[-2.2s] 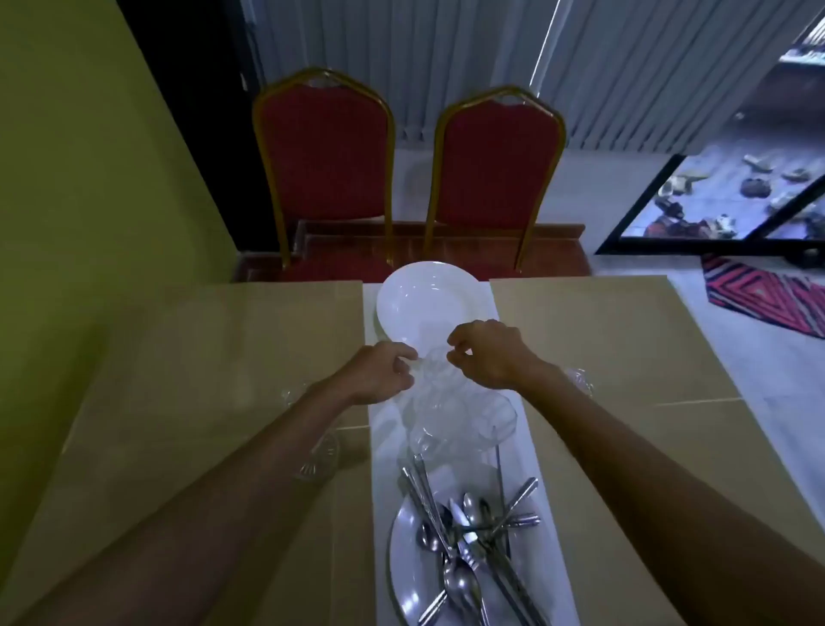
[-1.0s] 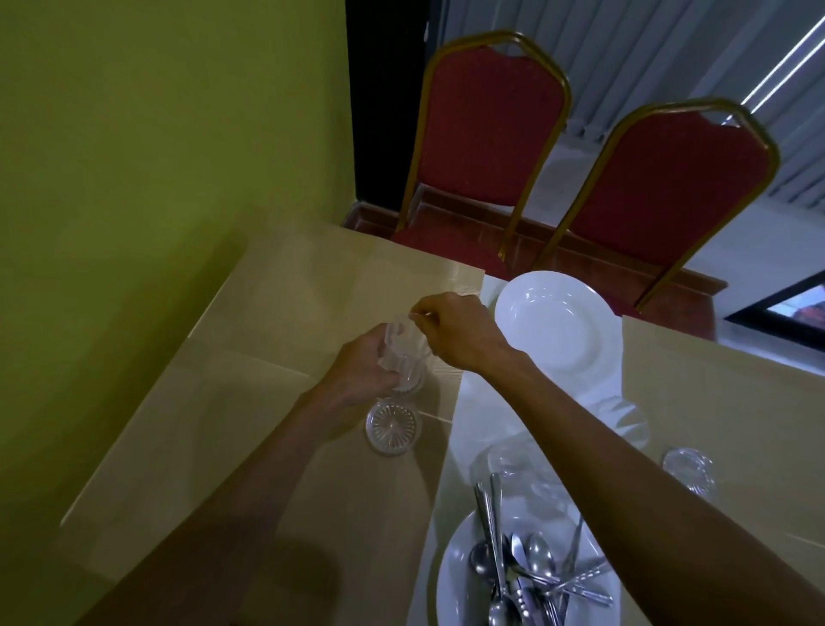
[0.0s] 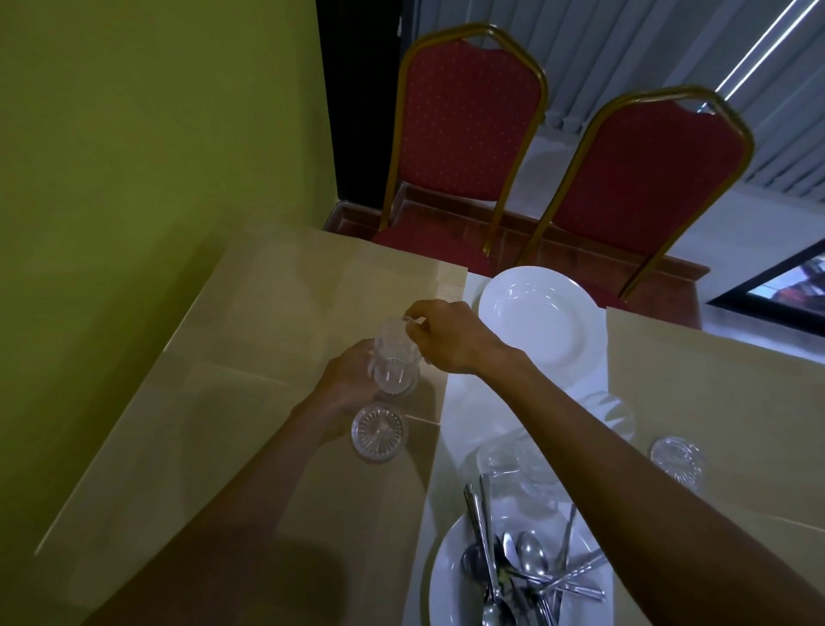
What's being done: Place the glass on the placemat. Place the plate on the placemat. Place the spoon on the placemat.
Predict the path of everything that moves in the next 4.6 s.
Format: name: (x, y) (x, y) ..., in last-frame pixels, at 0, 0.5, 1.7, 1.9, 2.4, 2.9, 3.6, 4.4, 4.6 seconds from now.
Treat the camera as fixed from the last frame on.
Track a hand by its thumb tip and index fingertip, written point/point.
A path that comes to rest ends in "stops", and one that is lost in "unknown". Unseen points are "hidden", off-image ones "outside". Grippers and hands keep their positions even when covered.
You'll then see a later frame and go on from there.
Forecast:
white round plate: (541, 327) (541, 327) (540, 286) (486, 249) (411, 282) stops
left hand: (401, 388)/(389, 350) (411, 257)/(417, 247) (487, 278)/(477, 275) (419, 259)/(429, 250) (357, 309)/(360, 289) (355, 312)/(360, 302) (367, 431)/(376, 417) (461, 588)/(472, 571) (461, 590)/(474, 574)
right hand: (407, 322)/(405, 317) (523, 294)/(517, 292) (587, 315)/(606, 320) (543, 272)/(553, 276) (453, 285)/(475, 271) (463, 289)/(480, 281) (556, 337)/(555, 333) (493, 584)/(511, 564) (478, 581)/(507, 570)

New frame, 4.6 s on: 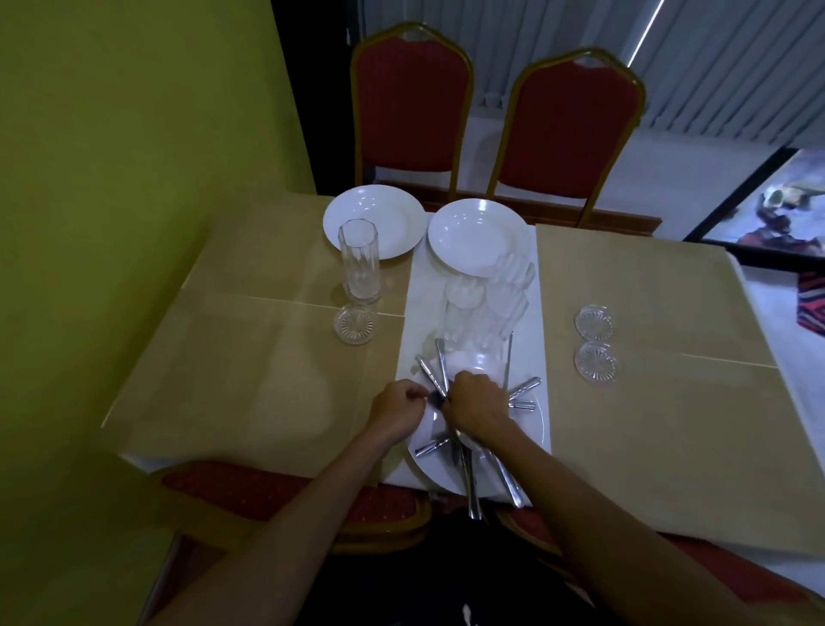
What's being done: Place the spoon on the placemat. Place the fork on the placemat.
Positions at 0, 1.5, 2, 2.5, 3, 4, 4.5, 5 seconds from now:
metal spoon: (434, 383) (303, 322) (245, 259) (244, 228) (246, 236) (241, 231) stops
metal fork: hidden hidden hidden hidden hidden hidden (425, 376) (441, 385)
left hand: (420, 398)/(431, 392) (294, 316)/(298, 310) (222, 271)/(221, 255) (220, 272)/(218, 252) (220, 271)/(219, 251) (213, 283)/(214, 275) (314, 347)/(328, 336) (404, 382)/(420, 386)
right hand: (434, 394)/(458, 392) (308, 323)/(310, 322) (252, 259)/(246, 259) (249, 226)/(248, 232) (242, 234)/(253, 236) (242, 261)/(242, 263) (342, 338)/(339, 335) (455, 399)/(456, 400)

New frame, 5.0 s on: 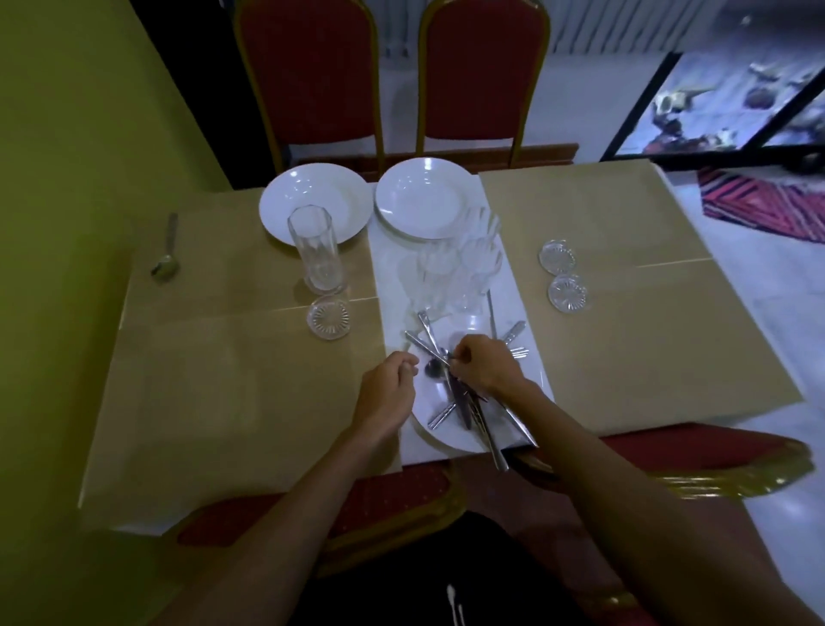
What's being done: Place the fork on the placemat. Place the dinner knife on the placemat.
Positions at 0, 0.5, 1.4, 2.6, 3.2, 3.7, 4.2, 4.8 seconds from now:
metal fork: (438, 356) (421, 355) (193, 280) (196, 247) stops
left hand: (402, 363)/(418, 363) (355, 362)/(372, 363) (155, 319)/(138, 300) (164, 313)/(143, 298) (164, 315)/(142, 299) (166, 317)/(145, 301) (231, 343)/(221, 340) (398, 358)/(411, 351)
right hand: (454, 366)/(455, 366) (429, 366)/(435, 369) (199, 288)/(197, 296) (192, 247)/(199, 251) (193, 244)/(195, 247) (191, 272)/(190, 273) (249, 335)/(245, 330) (441, 363)/(449, 362)

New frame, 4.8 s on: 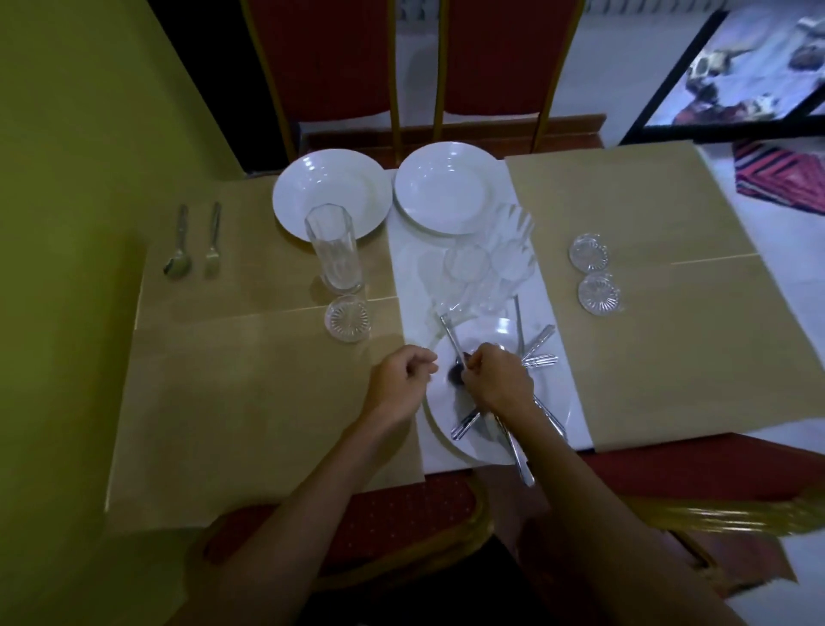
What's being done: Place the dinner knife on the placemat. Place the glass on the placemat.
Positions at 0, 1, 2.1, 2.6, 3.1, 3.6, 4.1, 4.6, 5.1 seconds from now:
metal dinner knife: (459, 354) (317, 383) (251, 250) (257, 248) (239, 241) stops
left hand: (422, 368)/(436, 361) (294, 343)/(291, 364) (171, 310)/(151, 294) (172, 312)/(151, 296) (175, 313)/(152, 296) (206, 336)/(184, 321) (351, 325)/(347, 307) (461, 288)/(431, 247) (485, 281)/(453, 246)
right hand: (466, 372)/(473, 369) (294, 365)/(298, 372) (242, 241)/(235, 249) (240, 237)/(244, 250) (229, 240)/(225, 258) (262, 335)/(261, 341) (373, 312)/(371, 320) (479, 249)/(469, 245) (480, 260)/(485, 246)

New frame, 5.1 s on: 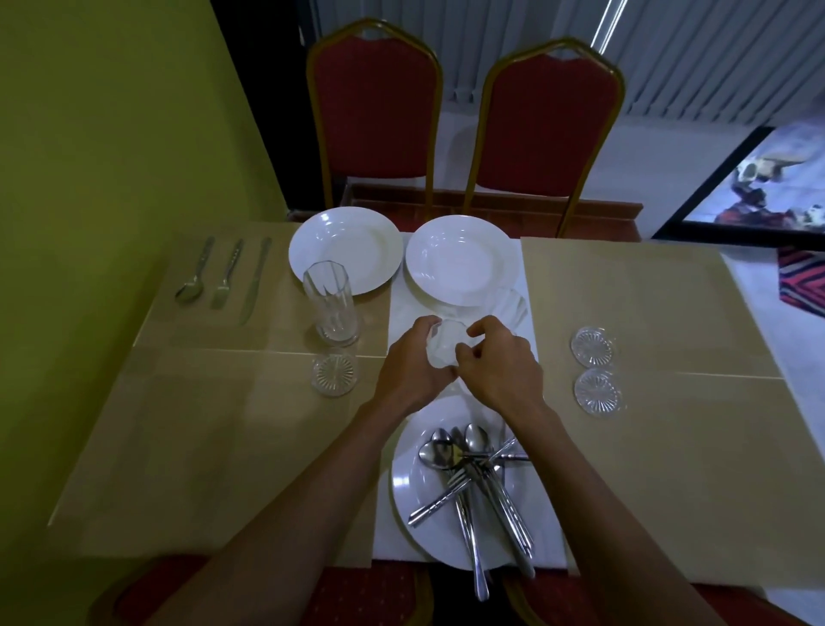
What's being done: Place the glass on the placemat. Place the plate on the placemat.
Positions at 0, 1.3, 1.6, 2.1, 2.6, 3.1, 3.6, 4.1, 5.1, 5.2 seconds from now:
tall clear drinking glass: (446, 346) (321, 356) stops
white round plate: (462, 259) (462, 259) (462, 259) (462, 259) (462, 259) (462, 259) (462, 261) (469, 259) (238, 328) (191, 352)
left hand: (466, 364)/(441, 323) (327, 362)/(301, 320) (330, 360)/(302, 318) (326, 386)/(303, 372) (426, 340)/(423, 333) (424, 299)/(431, 301) (428, 283)/(430, 278) (427, 284)/(428, 277) (129, 343)/(148, 323) (82, 367)/(101, 341)
right hand: (463, 342)/(473, 328) (319, 336)/(337, 339) (322, 334)/(341, 337) (335, 330)/(358, 340) (424, 291)/(430, 296) (526, 241)/(527, 258) (501, 280)/(526, 259) (526, 266)/(525, 272) (314, 321)/(314, 325) (262, 346)/(261, 348)

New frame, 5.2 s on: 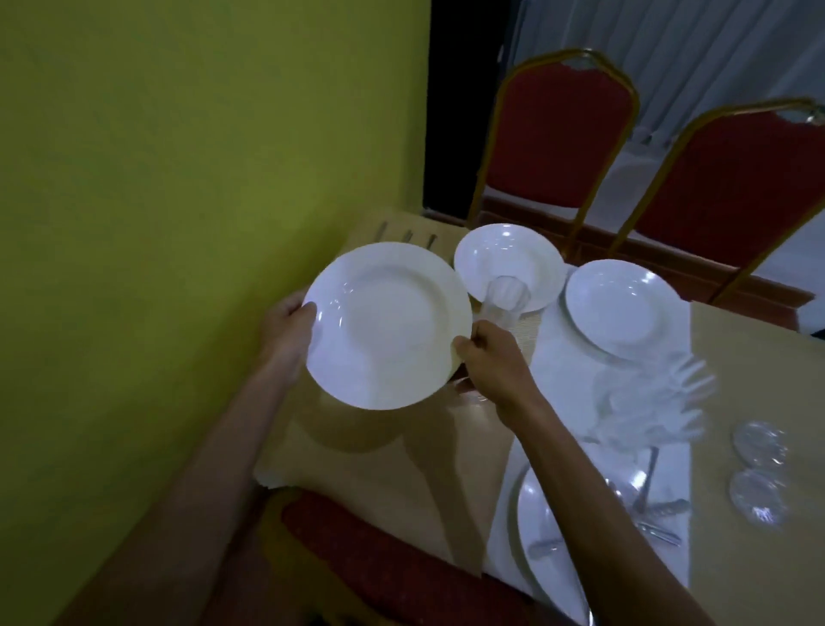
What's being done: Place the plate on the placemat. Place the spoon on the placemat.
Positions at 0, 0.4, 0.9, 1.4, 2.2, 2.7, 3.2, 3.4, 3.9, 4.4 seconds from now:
white round plate: (387, 325) (318, 381) (316, 387) (316, 390) (391, 431) (431, 459) (445, 469) stops
left hand: (311, 313)/(329, 296) (257, 362)/(274, 350) (256, 370)/(269, 361) (257, 371)/(274, 357) (326, 408)/(353, 395) (361, 428)/(375, 432) (395, 434)/(401, 417) (483, 470)/(487, 447) (567, 526)/(571, 508) (580, 518)/(576, 537)
right hand: (460, 341)/(455, 342) (379, 403)/(369, 403) (355, 398)/(374, 391) (353, 398)/(380, 385) (433, 445)/(467, 434) (486, 474)/(507, 457) (522, 486)/(531, 459) (552, 498)/(552, 485) (632, 537)/(624, 524) (620, 509)/(622, 518)

